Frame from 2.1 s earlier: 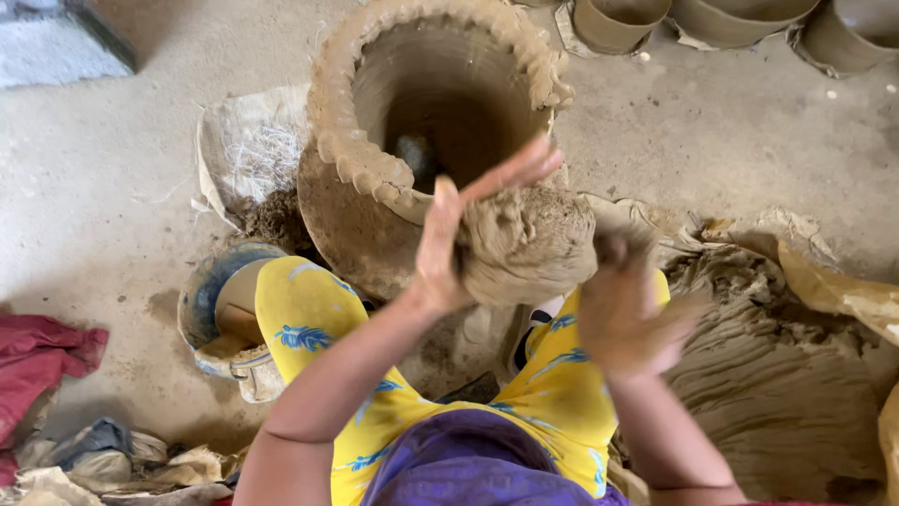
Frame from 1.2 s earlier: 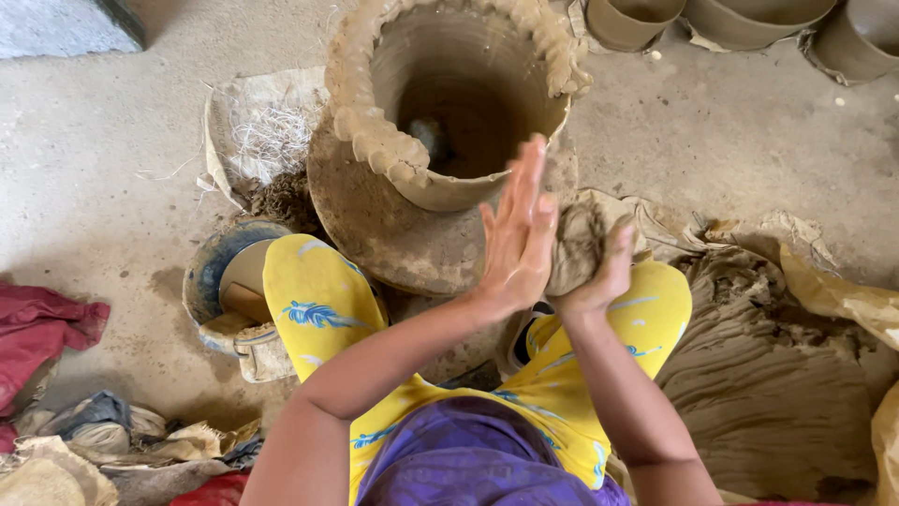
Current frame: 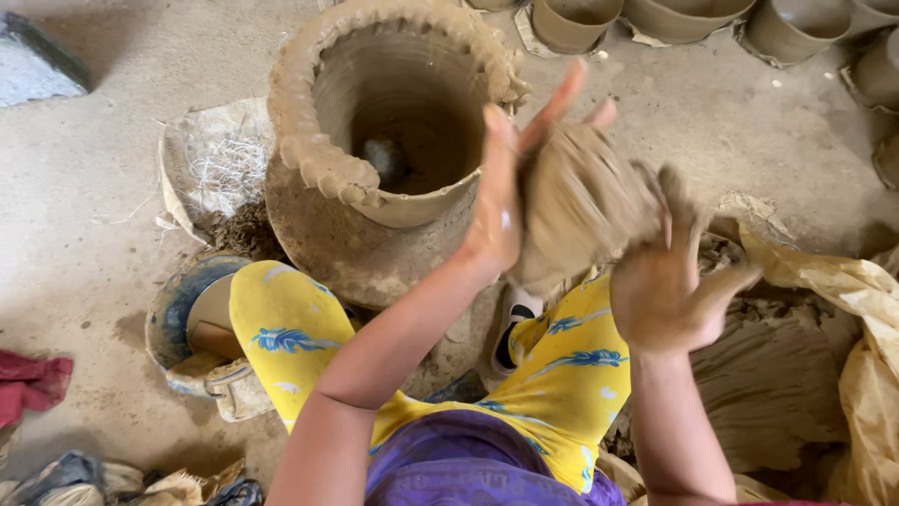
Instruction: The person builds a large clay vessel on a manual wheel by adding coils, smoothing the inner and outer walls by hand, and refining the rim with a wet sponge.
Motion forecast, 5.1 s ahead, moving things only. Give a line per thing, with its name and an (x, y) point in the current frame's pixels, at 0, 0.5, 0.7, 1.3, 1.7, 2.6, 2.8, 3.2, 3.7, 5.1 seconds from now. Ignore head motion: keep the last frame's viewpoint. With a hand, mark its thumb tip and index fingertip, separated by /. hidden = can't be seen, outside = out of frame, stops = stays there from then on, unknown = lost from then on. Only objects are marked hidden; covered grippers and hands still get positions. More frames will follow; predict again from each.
lump of wet clay (coil): (580, 205) (581, 242) (592, 231) (614, 146) (510, 164) (461, 157) (461, 158) (460, 157) (460, 162) (448, 170)
large clay vessel: (396, 107) (396, 107) (396, 107) (396, 107) (414, 102) (409, 107) (413, 105) (422, 102) (424, 100) (426, 119)
round manual pottery wheel: (393, 191) (393, 191) (393, 191) (393, 191) (393, 191) (407, 196) (410, 197) stops
left hand: (516, 151)/(570, 87) (517, 215)/(543, 164) (548, 208)/(566, 143) (487, 220)/(473, 138) (398, 217)/(407, 145) (401, 228)/(400, 172) (395, 237)/(393, 185) (409, 229)/(398, 179) (410, 220)/(392, 195) (439, 228)/(425, 149)
right hand: (688, 264)/(677, 208) (665, 258)/(619, 211) (664, 277)/(624, 252) (772, 139)/(714, 122) (634, 125)/(600, 102) (500, 93)/(476, 79) (490, 100)/(470, 86) (481, 108)/(455, 102) (472, 126)/(451, 125) (445, 197)/(446, 167)

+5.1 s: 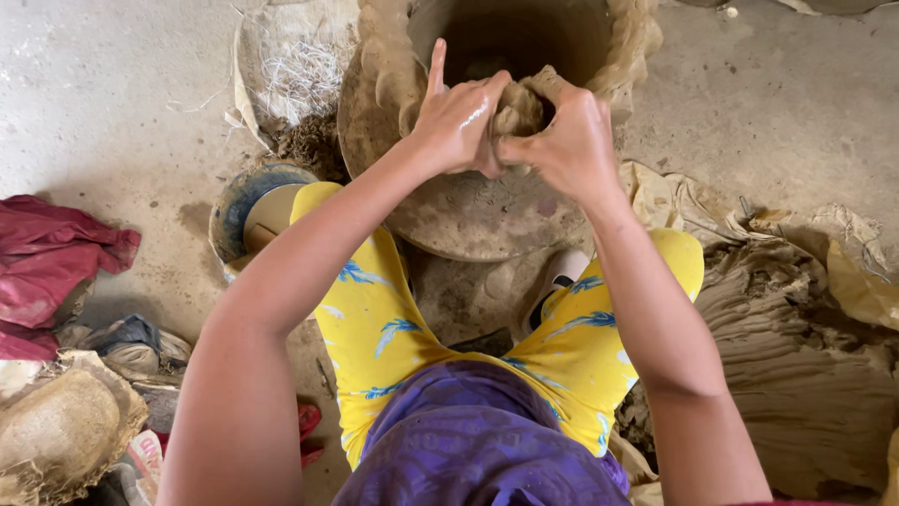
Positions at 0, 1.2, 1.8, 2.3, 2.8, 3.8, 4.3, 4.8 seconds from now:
large clay vessel: (508, 49) (493, 32) (494, 41) (500, 36) (497, 33) (498, 25) (497, 24) (487, 14)
round manual pottery wheel: (478, 138) (473, 131) (473, 135) (477, 131) (465, 127) (475, 128) (466, 130) (461, 123)
left hand: (492, 178)/(496, 85) (527, 180)/(525, 45) outside outside outside outside (398, 12)/outside (402, 44)/(356, 29)
right hand: (508, 146)/(516, 111) (616, 80)/(613, 30) (569, 151)/(490, 124) (555, 129)/(501, 90) (525, 132)/(489, 85) (499, 134)/(500, 100) (493, 124)/(487, 100) (493, 126)/(481, 94)

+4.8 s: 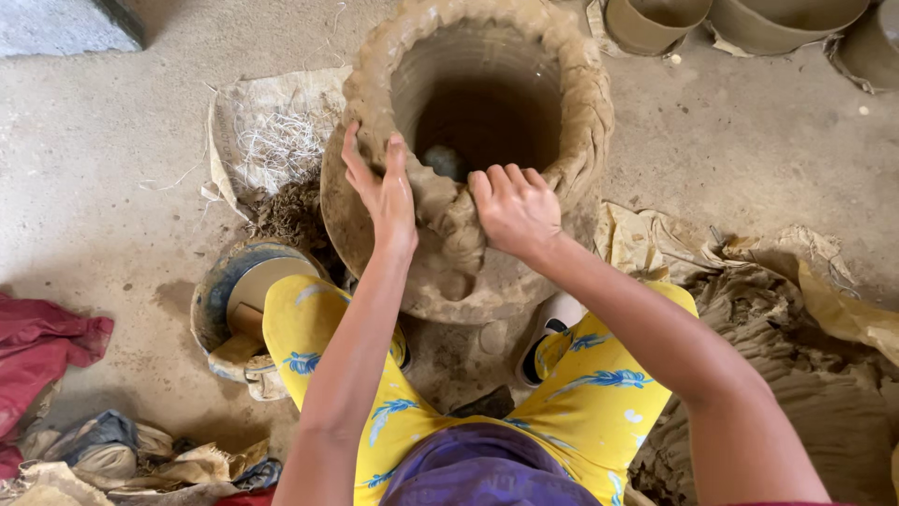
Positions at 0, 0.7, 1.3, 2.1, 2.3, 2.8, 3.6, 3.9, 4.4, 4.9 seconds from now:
large clay vessel: (480, 110) (483, 111) (479, 109) (481, 128) (479, 118) (477, 118) (475, 119) (483, 118) stops
left hand: (400, 138)/(354, 124) (387, 79)/(345, 41) (389, 111)/(330, 89) (380, 60)/(335, 32) (381, 74)/(347, 43) (379, 102)/(333, 81) (375, 44)/(317, 13) (398, 96)/(366, 47) (393, 109)/(351, 82) (405, 101)/(366, 31)
right hand: (492, 204)/(478, 176) (511, 201)/(490, 170) (504, 225)/(477, 163) (494, 210)/(475, 180) (504, 203)/(484, 166) (485, 202)/(478, 172) (501, 222)/(451, 182) (490, 205)/(479, 171) (486, 196)/(479, 180) (477, 202)/(468, 177)

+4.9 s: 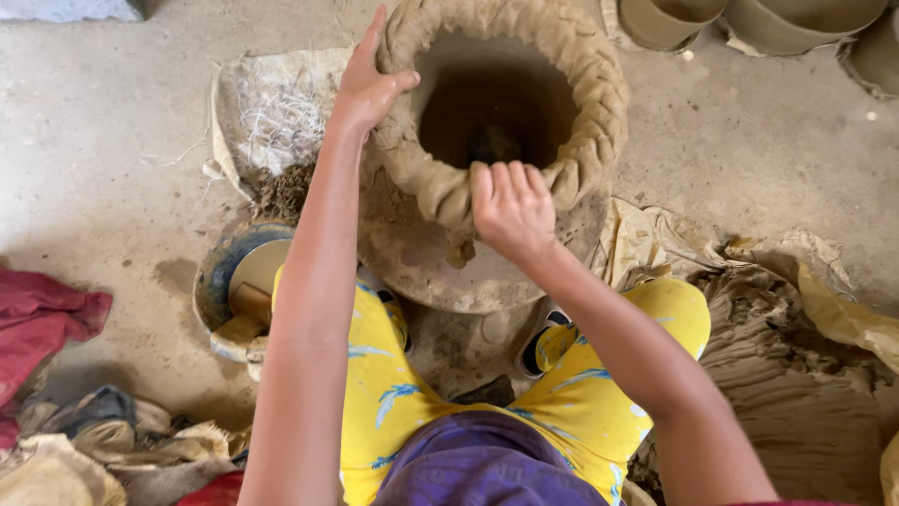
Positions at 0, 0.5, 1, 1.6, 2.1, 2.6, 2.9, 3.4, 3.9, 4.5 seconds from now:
left hand: (417, 80)/(380, 5) (415, 107)/(373, 35) (424, 137)/(359, 81) (421, 81)/(385, 8) (424, 117)/(376, 55) (446, 143)/(371, 115) (408, 32)/outside (417, 94)/(373, 34) (428, 115)/(361, 91) (410, 23)/outside
right hand: (488, 188)/(480, 162) (483, 188)/(474, 156) (482, 193)/(471, 161) (489, 180)/(486, 156) (497, 187)/(491, 157) (505, 186)/(502, 146) (510, 229)/(482, 167) (506, 210)/(487, 151) (503, 186)/(482, 145) (531, 195)/(505, 165)

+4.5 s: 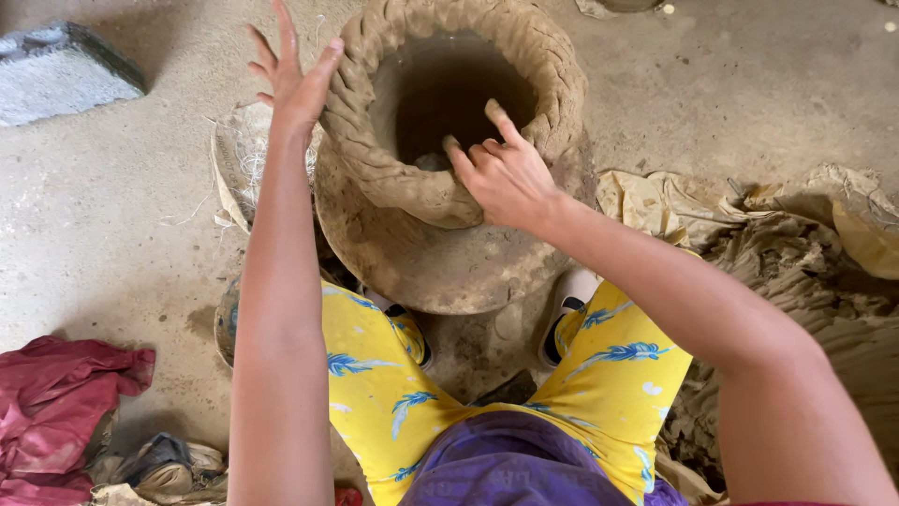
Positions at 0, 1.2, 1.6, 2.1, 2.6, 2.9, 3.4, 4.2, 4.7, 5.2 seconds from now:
left hand: (347, 42)/outside (388, 130)/(310, 109) (329, 127)/(256, 125) (360, 77)/(296, 25) (361, 108)/(311, 63) (365, 127)/(305, 97) (316, 98)/(252, 90) (360, 94)/(316, 69) (372, 132)/(316, 136) (452, 242)/(394, 150)
right hand: (496, 185)/(462, 161) (454, 176)/(435, 145) (480, 192)/(444, 169) (473, 192)/(457, 168) (462, 186)/(449, 150) (450, 184)/(434, 154) (480, 188)/(462, 153) (453, 220)/(457, 161) (488, 192)/(441, 147) (535, 208)/(515, 133)

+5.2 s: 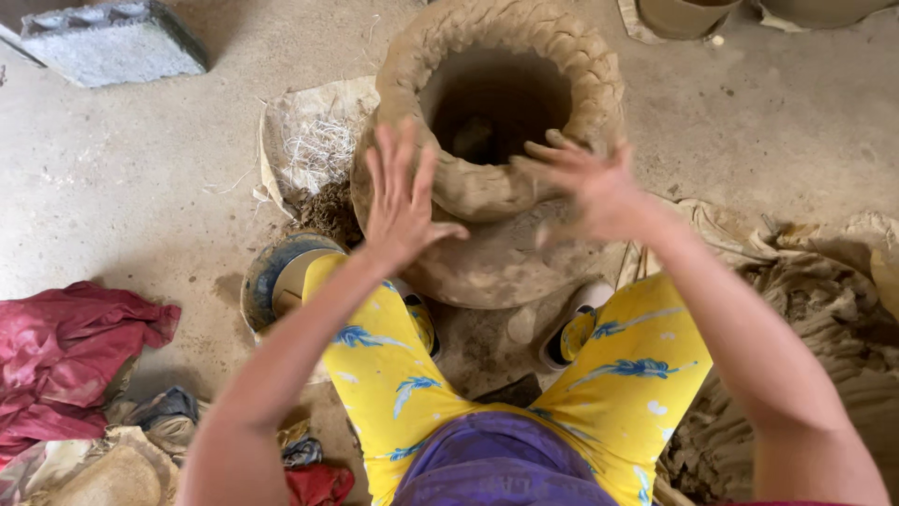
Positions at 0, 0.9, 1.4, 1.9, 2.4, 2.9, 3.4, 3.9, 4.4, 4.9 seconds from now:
large clay vessel: (499, 107) (462, 98) (459, 91) (469, 89) (477, 97) (459, 99) (463, 102) (472, 90) (483, 106) (469, 98)
round manual pottery wheel: (487, 188) (462, 178) (461, 172) (473, 173) (480, 177) (464, 178) (463, 181) (473, 172) (477, 184) (468, 178)
left hand: (468, 236)/(424, 140) (559, 204)/(549, 98) (500, 172)/(516, 97) (457, 182)/(503, 113) (502, 237)/(520, 118) (511, 192)/(547, 110) (505, 184)/(527, 115) (494, 224)/(505, 110) (498, 243)/(516, 122) (547, 222)/(552, 106)
right hand: (551, 209)/(539, 135) (579, 52)/(627, 47) (550, 65)/(606, 53) (562, 9)/outside (606, 3)/(626, 2) (563, 47)/(615, 58) (564, 66)/(614, 72) (567, 16)/outside (601, 9)/(626, 2) (578, 27)/(615, 41)

